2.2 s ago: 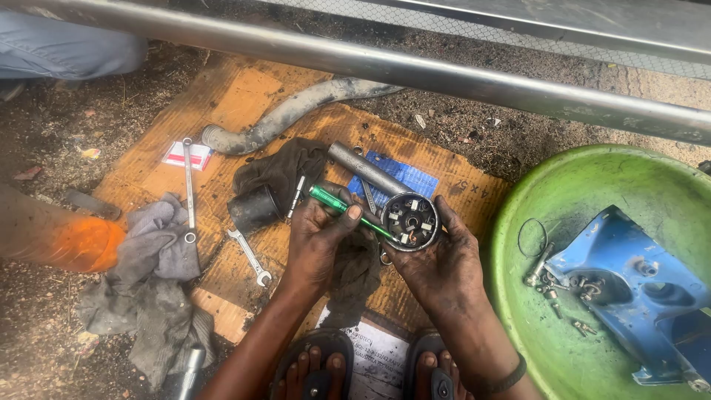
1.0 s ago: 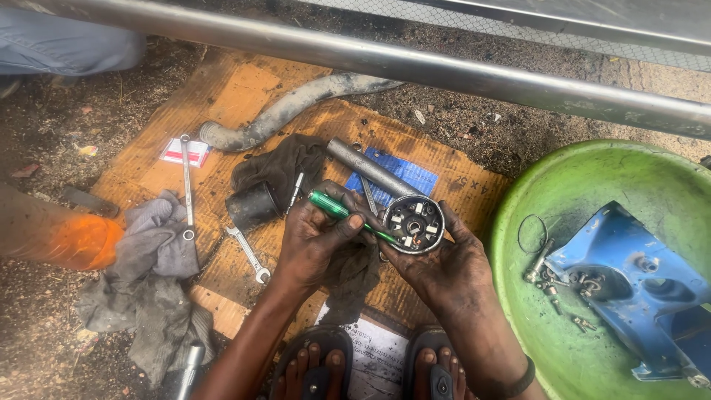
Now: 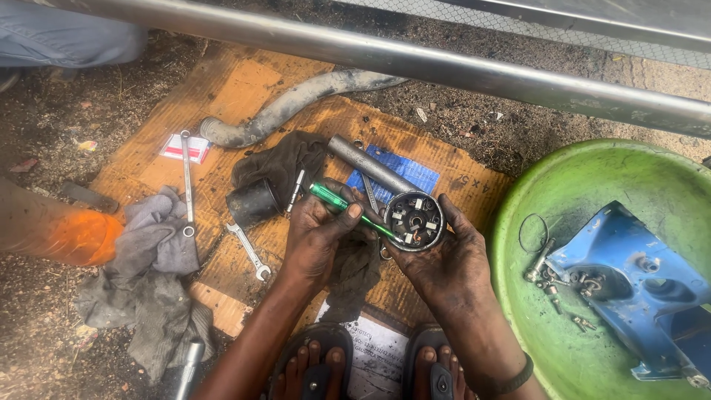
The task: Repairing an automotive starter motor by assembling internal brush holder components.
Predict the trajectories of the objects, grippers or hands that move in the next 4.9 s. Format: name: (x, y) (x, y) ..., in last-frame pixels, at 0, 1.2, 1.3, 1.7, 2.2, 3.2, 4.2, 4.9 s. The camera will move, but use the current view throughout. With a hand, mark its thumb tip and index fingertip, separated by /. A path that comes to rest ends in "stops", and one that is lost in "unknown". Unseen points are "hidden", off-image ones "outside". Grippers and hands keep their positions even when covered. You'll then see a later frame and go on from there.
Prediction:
round starter motor brush holder housing: (414, 221) (412, 208) (411, 209) (408, 209) (400, 210) (419, 205) (404, 206) (400, 209)
green-handled screwdriver: (353, 211) (356, 228) (355, 228) (355, 229) (367, 229) (361, 281) stops
left hand: (361, 210)/(354, 202) (374, 230)/(369, 223) (373, 229)/(368, 220) (377, 233)/(384, 229) (393, 240)/(390, 240) (328, 234)/(343, 207) (361, 224)/(356, 214) (369, 229)/(378, 212)
right hand: (446, 206)/(415, 200) (450, 211)/(407, 198) (450, 211)/(407, 197) (449, 198)/(402, 193) (419, 209)/(405, 196) (456, 195)/(427, 188) (439, 195)/(402, 198) (437, 197)/(399, 199)

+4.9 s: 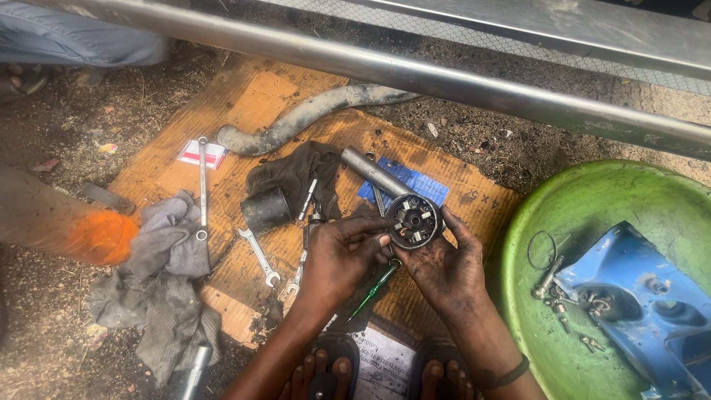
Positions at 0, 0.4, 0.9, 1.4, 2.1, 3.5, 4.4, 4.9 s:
left hand: (382, 240)/(392, 223) (389, 239)/(395, 232) (400, 235)/(408, 228) (402, 233)/(406, 229) (393, 242)/(400, 229) (396, 249)/(406, 228) (404, 249)/(403, 248) (400, 249)/(408, 231)

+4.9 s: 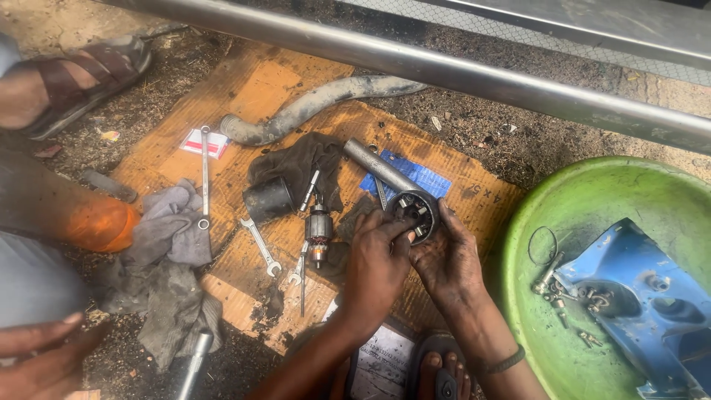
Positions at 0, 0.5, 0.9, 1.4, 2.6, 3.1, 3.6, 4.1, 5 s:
round starter motor brush holder housing: (412, 218) (412, 221) (414, 216) (416, 213) (413, 208) (423, 210) (429, 210) (425, 213) (431, 215)
green-handled screwdriver: (376, 279) (376, 279) (376, 279) (376, 279) (376, 279) (376, 279) (376, 279) (365, 241) (393, 219)
left hand: (404, 239)/(412, 221) (408, 245)/(411, 233) (408, 241)/(408, 235) (415, 252)/(416, 241) (411, 248)/(412, 233) (374, 229)/(374, 218) (322, 239)/(332, 235) (371, 254)/(368, 246) (416, 214)/(398, 205)
right hand: (446, 204)/(424, 199) (445, 207)/(425, 204) (446, 206)/(426, 199) (454, 206)/(435, 200) (451, 200)/(428, 195) (463, 197)/(419, 190) (457, 202)/(435, 196) (455, 215)/(428, 202) (467, 196)/(425, 192)

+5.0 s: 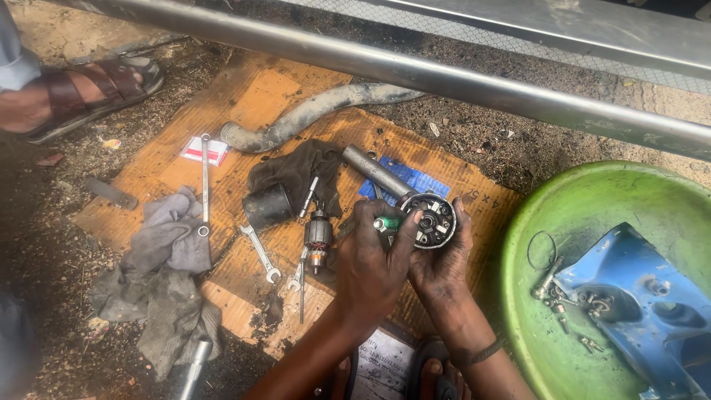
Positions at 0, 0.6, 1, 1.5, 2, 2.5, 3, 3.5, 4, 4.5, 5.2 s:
green-handled screwdriver: (390, 224) (391, 222) (393, 221) (376, 222) (376, 222) (376, 222) (376, 222) (375, 222) (377, 223) stops
left hand: (413, 220)/(396, 211) (411, 220)/(396, 210) (413, 217)/(402, 215) (385, 208)/(371, 209) (382, 206)/(367, 203) (379, 204)/(365, 203) (379, 205)/(367, 204) (376, 205)/(368, 204) (379, 208)/(372, 208) stops
right hand: (464, 202)/(423, 198) (463, 200)/(423, 198) (456, 203)/(426, 203) (462, 202)/(435, 200) (466, 200)/(437, 198) (465, 197)/(441, 199) (454, 199)/(440, 198) (451, 201)/(435, 201) (452, 200)/(442, 202) (448, 206)/(434, 206) (452, 205)/(436, 205)

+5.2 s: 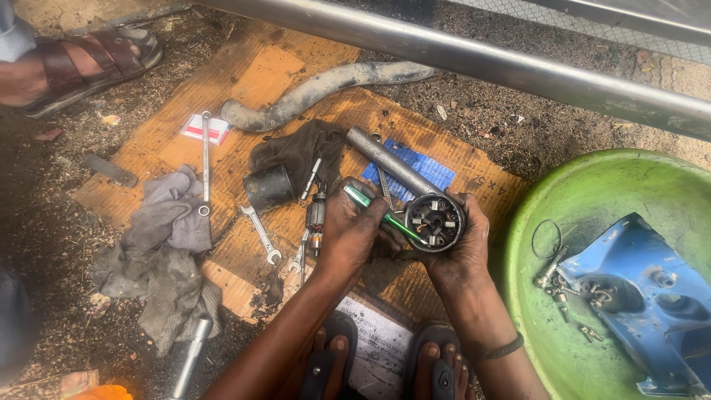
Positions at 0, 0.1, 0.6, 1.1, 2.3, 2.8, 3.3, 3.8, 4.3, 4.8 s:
round starter motor brush holder housing: (433, 222) (433, 222) (437, 222) (436, 222) (446, 212) (446, 210) (443, 212) (441, 220) stops
left hand: (385, 198)/(374, 195) (385, 198)/(377, 195) (389, 201)/(377, 198) (388, 201)/(374, 196) (372, 218)/(378, 190) (426, 230)/(419, 216) (428, 230)/(430, 216) (425, 242)/(428, 222) (428, 246)/(428, 238) (426, 248)/(430, 236)
right hand: (461, 193)/(445, 192) (460, 193)/(445, 193) (457, 194)/(445, 193) (456, 192)/(441, 191) (481, 192)/(456, 185) (481, 191)/(456, 185) (475, 187)/(456, 184) (467, 196)/(452, 195) stops

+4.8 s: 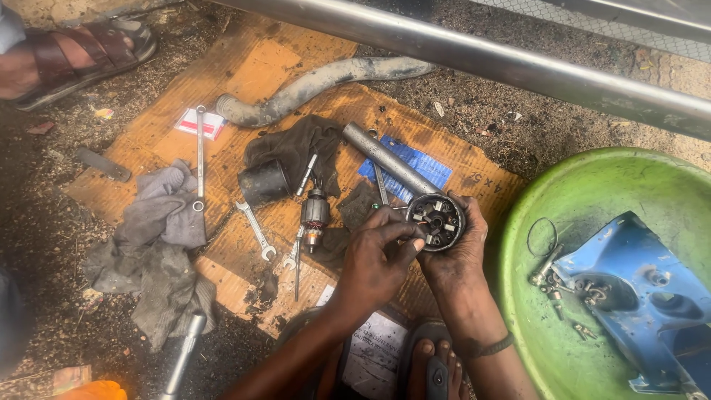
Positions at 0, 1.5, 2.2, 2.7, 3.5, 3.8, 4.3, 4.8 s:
round starter motor brush holder housing: (434, 222) (426, 214) (448, 219) (455, 219) (460, 218) (461, 216) (448, 218) (448, 211)
green-handled screwdriver: hidden (376, 236) (380, 220) (418, 205) (435, 215) (424, 203) (403, 207) (398, 206)
left hand: (418, 247)/(423, 234) (357, 221)/(353, 199) (371, 247)/(366, 202) (417, 197)/(403, 170) (455, 211)/(444, 199) (439, 198)/(429, 178) (399, 175)/(397, 172) (392, 182)/(389, 182)
right hand: (460, 195)/(449, 196) (455, 197)/(420, 200) (501, 191)/(444, 191) (496, 192)/(458, 188) (496, 200)/(474, 195) (501, 196)/(475, 187) (484, 200)/(461, 193) (487, 187)/(468, 180)

